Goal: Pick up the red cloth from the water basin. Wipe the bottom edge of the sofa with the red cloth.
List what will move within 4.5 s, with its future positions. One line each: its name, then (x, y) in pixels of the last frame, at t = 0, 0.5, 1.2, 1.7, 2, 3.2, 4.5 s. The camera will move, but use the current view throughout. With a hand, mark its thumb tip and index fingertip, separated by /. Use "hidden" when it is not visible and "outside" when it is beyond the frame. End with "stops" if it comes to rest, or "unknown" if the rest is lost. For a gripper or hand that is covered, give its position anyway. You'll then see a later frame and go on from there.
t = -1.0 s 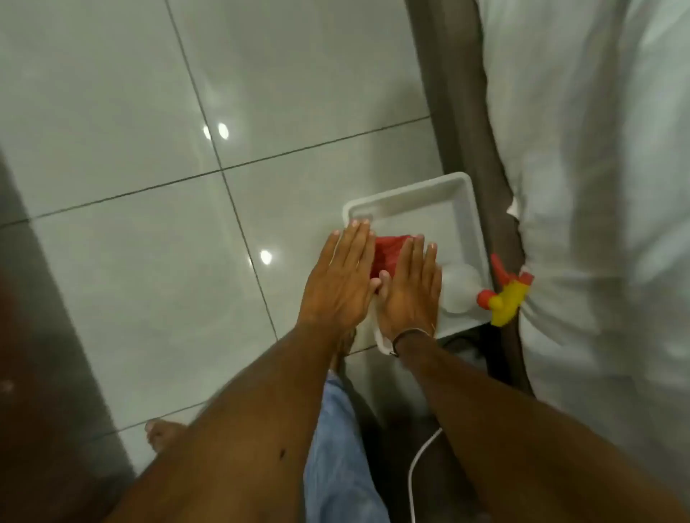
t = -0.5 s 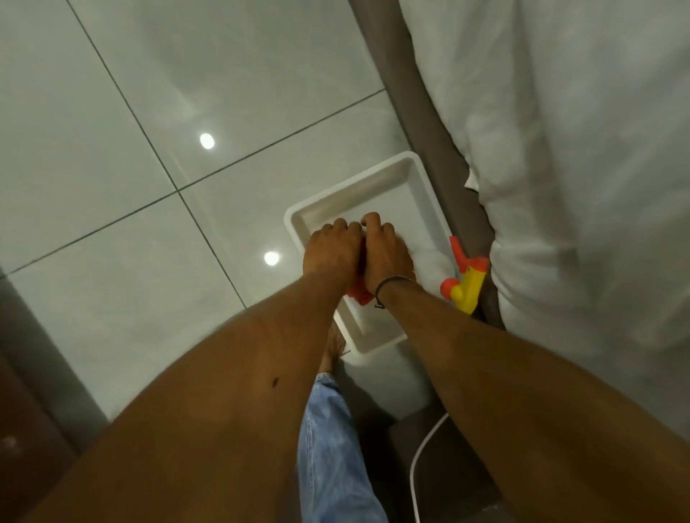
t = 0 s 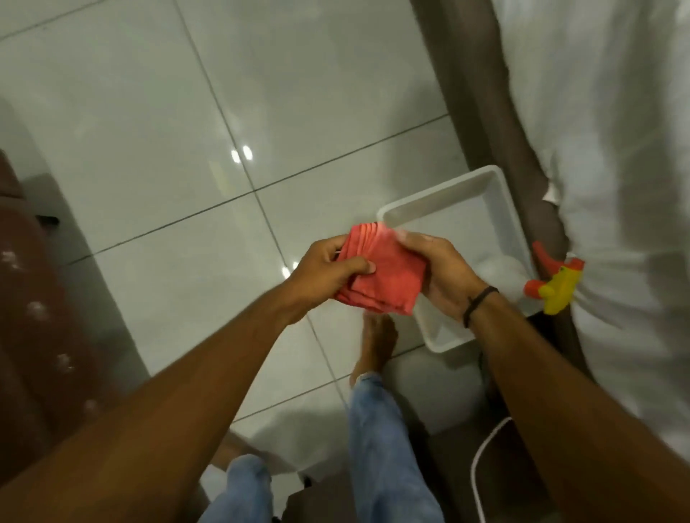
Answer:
folded red cloth: (382, 269) (161, 394) (100, 398) (135, 367) (148, 362) outside outside
left hand: (371, 267)/(373, 251) (58, 390)/(40, 361) outside outside outside outside outside
right hand: (392, 235)/(380, 242) (145, 387)/(158, 366) (107, 408)/(129, 384) (248, 363)/(257, 362) (249, 370)/(258, 363) outside outside

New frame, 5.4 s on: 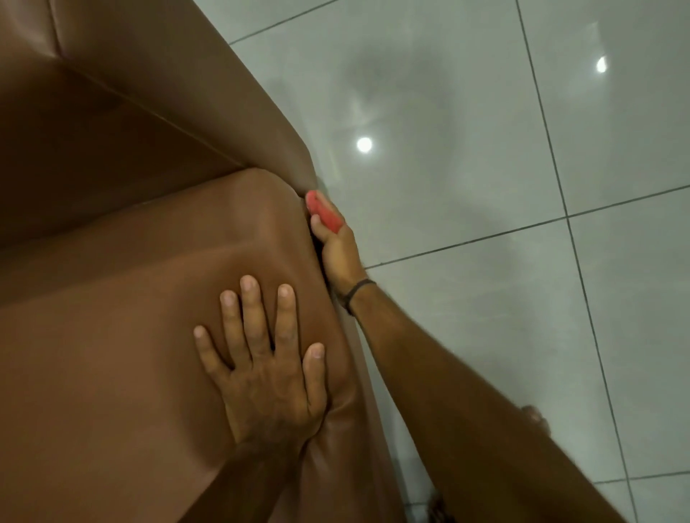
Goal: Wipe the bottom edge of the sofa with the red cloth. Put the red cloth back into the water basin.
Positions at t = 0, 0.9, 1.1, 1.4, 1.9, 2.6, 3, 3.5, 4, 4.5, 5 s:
folded red cloth: (323, 211) (335, 231) (358, 320) (346, 312) (374, 415) (389, 444) (404, 495) (409, 513) outside outside outside
left hand: (310, 340)/(276, 287) (310, 339)/(276, 285) (308, 340)/(270, 287) (334, 384)/(284, 323) (328, 464)/(291, 411) outside outside outside outside outside outside
right hand: (304, 215)/(302, 197) (313, 236)/(311, 217) (338, 330)/(334, 301) (328, 320)/(324, 288) (351, 428)/(344, 379) (378, 453)/(375, 419) (431, 510)/(417, 479) outside/(383, 493) outside outside outside

